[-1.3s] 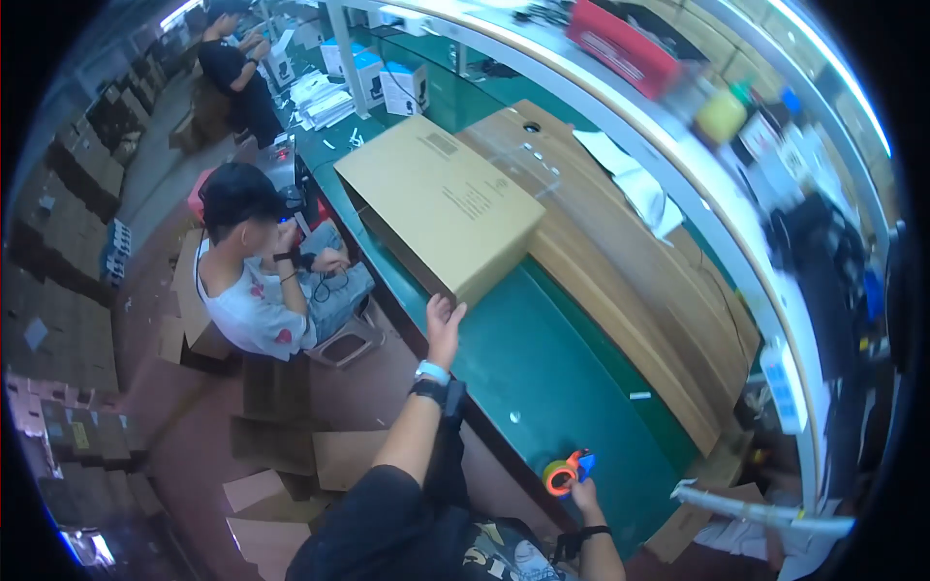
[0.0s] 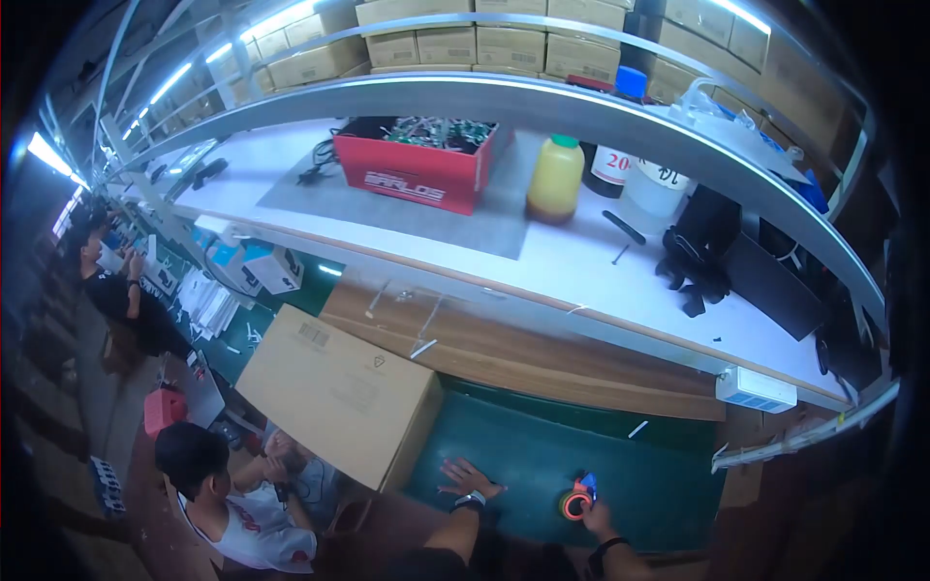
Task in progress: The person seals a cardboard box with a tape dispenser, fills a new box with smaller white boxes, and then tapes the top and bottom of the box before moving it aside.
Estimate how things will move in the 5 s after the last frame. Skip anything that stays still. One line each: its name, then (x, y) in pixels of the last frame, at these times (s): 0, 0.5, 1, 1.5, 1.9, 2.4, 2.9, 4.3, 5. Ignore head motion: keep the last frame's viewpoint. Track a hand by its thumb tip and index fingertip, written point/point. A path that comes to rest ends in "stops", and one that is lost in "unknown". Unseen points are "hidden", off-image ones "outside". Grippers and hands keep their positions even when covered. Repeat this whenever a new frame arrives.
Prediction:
left hand: (502, 484)/(461, 452) (504, 490)/(450, 455) (500, 490)/(445, 453) (495, 489)/(442, 452) unknown
right hand: (579, 502)/(590, 497) (657, 473)/(677, 471) (659, 464)/(679, 466) unknown

